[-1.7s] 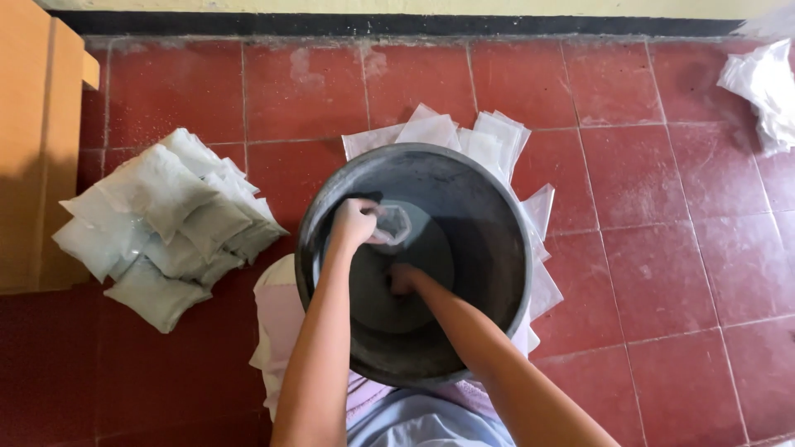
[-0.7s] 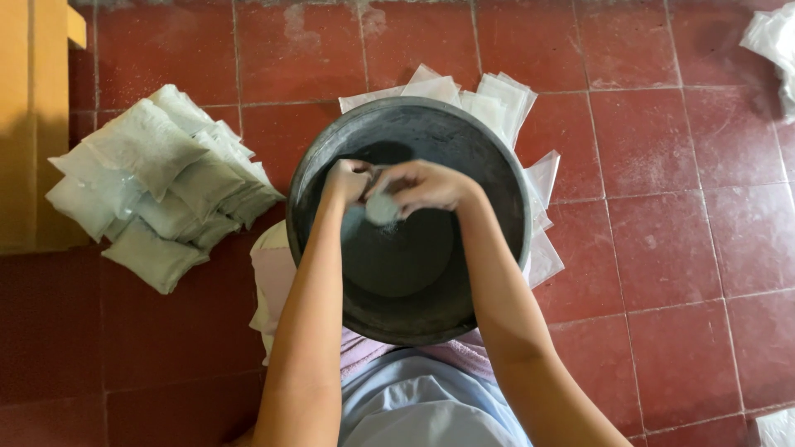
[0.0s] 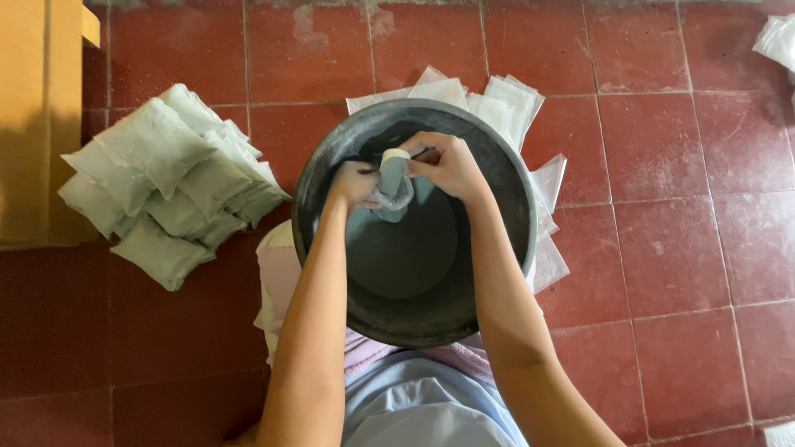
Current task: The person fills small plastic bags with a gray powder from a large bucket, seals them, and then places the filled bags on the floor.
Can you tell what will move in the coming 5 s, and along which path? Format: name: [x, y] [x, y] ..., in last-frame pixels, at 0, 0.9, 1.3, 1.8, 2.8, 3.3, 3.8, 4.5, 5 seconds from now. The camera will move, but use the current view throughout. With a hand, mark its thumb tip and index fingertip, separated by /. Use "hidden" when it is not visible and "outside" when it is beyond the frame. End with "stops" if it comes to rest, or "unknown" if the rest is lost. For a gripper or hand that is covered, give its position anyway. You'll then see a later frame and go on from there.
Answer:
small white scoop: [394, 165] [411, 175] hidden hidden [369, 252] [393, 182] [393, 165] [412, 173] hidden
right hand: [406, 165]/[397, 149] [419, 175]/[420, 169] [424, 228]/[423, 229] [397, 250]/[399, 247] [376, 242]/[363, 226] [400, 177]/[401, 167] [405, 167]/[403, 151] [418, 176]/[419, 163] [411, 244]/[416, 234]

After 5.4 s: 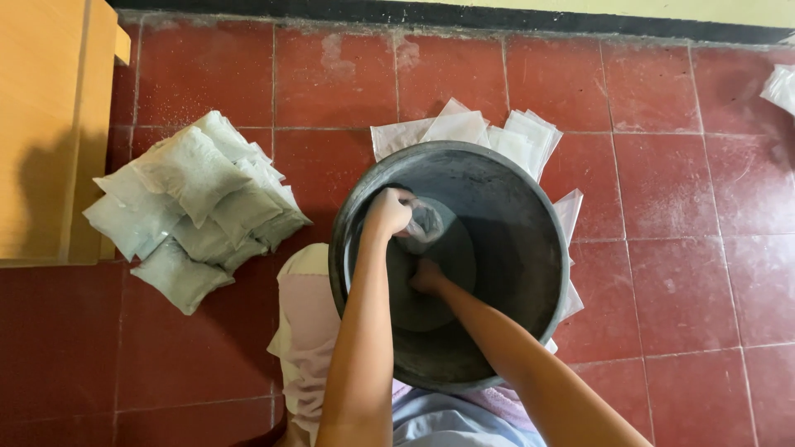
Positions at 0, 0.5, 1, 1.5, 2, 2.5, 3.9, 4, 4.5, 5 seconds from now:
small white scoop: hidden hidden [404, 269] [429, 211] [429, 204] [441, 204] [385, 297] [388, 294] [417, 257] [430, 212]
right hand: [409, 282]/[412, 272] [379, 292]/[376, 283] [411, 261]/[398, 240] [439, 209]/[437, 194] [441, 208]/[441, 191] [451, 206]/[454, 197] [381, 291]/[383, 284] [384, 287]/[384, 280] [425, 251]/[417, 241] [439, 210]/[442, 199]

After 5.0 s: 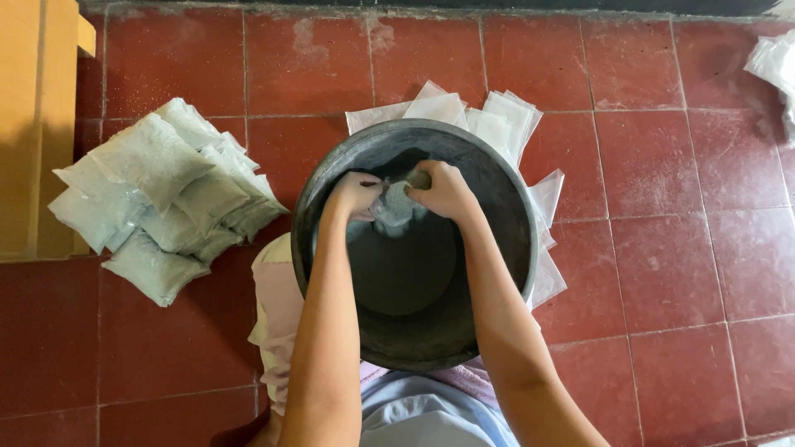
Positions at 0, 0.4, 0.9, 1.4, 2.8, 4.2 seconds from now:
small white scoop: [399, 195] [392, 189] [385, 187] [406, 192] hidden [404, 203]
left hand: [387, 185]/[383, 182] [384, 187]/[385, 181] [381, 186]/[385, 182] [381, 187]/[383, 183] [386, 194]/[395, 188] [392, 206]/[392, 182]
right hand: [407, 192]/[411, 182] [402, 190]/[404, 177] [403, 190]/[398, 179] [408, 185]/[415, 182] [399, 265]/[401, 259] [410, 197]/[408, 182]

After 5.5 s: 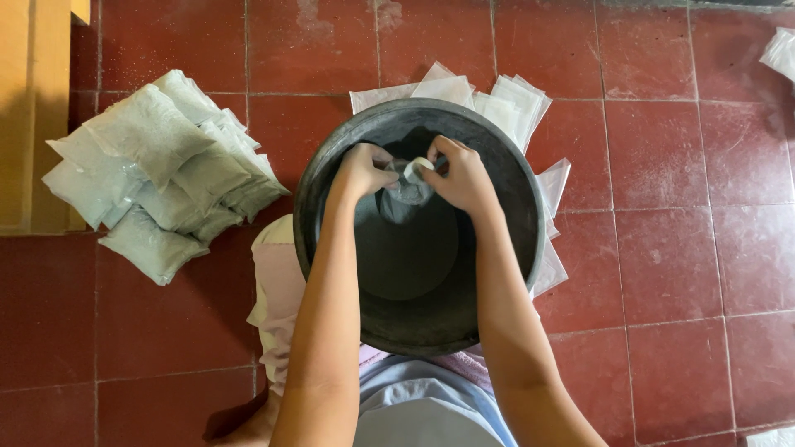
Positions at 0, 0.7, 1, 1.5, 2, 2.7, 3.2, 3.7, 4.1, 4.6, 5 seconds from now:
small white scoop: [417, 170] [418, 176] [416, 181] hidden hidden [366, 269] [419, 228] [415, 180] [413, 176] [452, 180] [407, 252]
left hand: [406, 180]/[392, 163] [405, 188]/[395, 177] [392, 175]/[394, 171] [390, 174]/[396, 177] [387, 173]/[395, 174] [393, 173]/[399, 174] [396, 178]/[401, 179] [393, 178]/[397, 165] [388, 176]/[396, 164] [386, 177]/[396, 173] [389, 181]/[400, 176]
right hand: [422, 168]/[430, 160] [419, 174]/[415, 171] [419, 178]/[414, 180] [444, 195]/[448, 192] [396, 251]/[399, 244] [365, 262]/[352, 252] [424, 222]/[409, 211] [429, 177]/[423, 161] [428, 182]/[414, 166] [458, 177]/[460, 167] [408, 244]/[412, 236]

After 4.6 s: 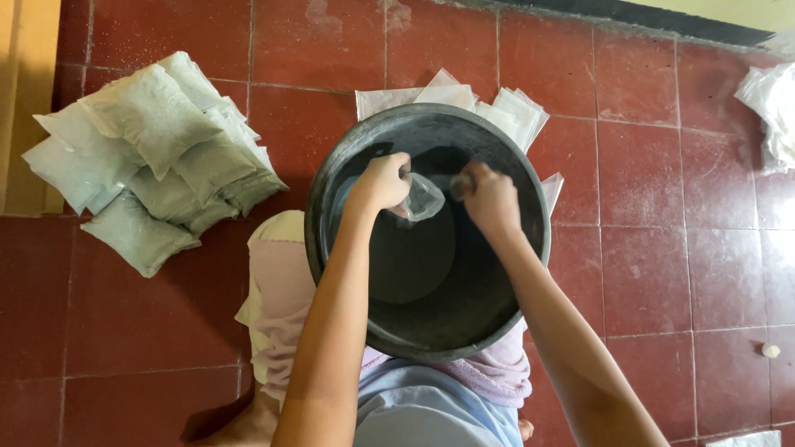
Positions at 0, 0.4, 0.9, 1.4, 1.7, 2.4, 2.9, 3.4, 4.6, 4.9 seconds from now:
small clear plastic bag: [421, 199] [421, 196] [422, 192] [425, 196] [422, 200] [420, 196] [420, 199] [429, 205] [427, 205] [428, 214]
small white scoop: [460, 186] [403, 257] [408, 252] [415, 244] [432, 192] [431, 181] [428, 253] stops
left hand: [402, 180]/[410, 176] [407, 184]/[416, 180] [413, 181]/[416, 182] [414, 182]/[412, 182] [409, 182]/[410, 181] [407, 175]/[408, 175] [416, 190]/[409, 179] [401, 186]/[404, 183] [392, 195]/[383, 181] [405, 186]/[406, 198]
right hand: [466, 184]/[468, 175] [406, 247]/[409, 240] [364, 266]/[368, 268] [430, 236]/[420, 227] [450, 191]/[447, 175] [450, 197]/[444, 184] [434, 199]/[436, 188] [476, 180]/[476, 177] [464, 190]/[461, 188] [446, 208]/[447, 194]

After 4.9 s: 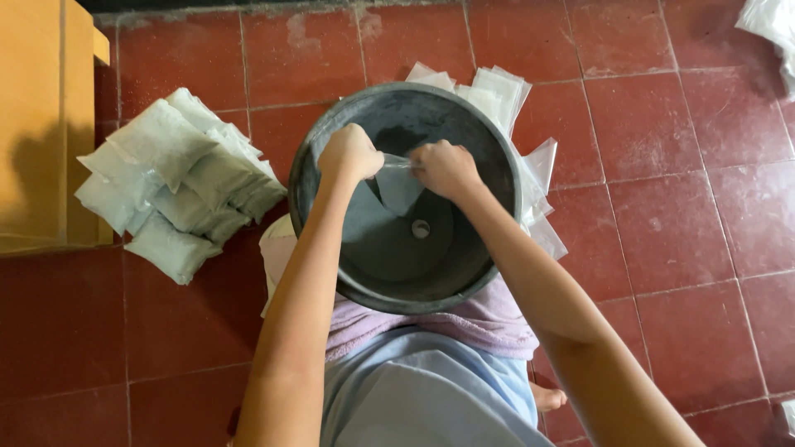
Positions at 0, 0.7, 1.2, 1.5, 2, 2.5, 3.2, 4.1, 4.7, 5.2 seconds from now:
small clear plastic bag: [397, 183] [429, 109] [430, 85] [431, 70] [449, 100] [427, 118] [399, 185] [408, 184] [398, 158] [405, 135]
left hand: [370, 159]/[374, 170] [440, 192]/[418, 135] [432, 182]/[405, 124] [450, 123]/[426, 111] [413, 96]/[419, 111] [386, 68]/[389, 104] [383, 142]/[371, 173] [402, 185]/[396, 165] [383, 120]/[380, 157] [382, 81]/[386, 126]
right hand: [414, 175]/[416, 164] [488, 35]/[464, 39] unknown

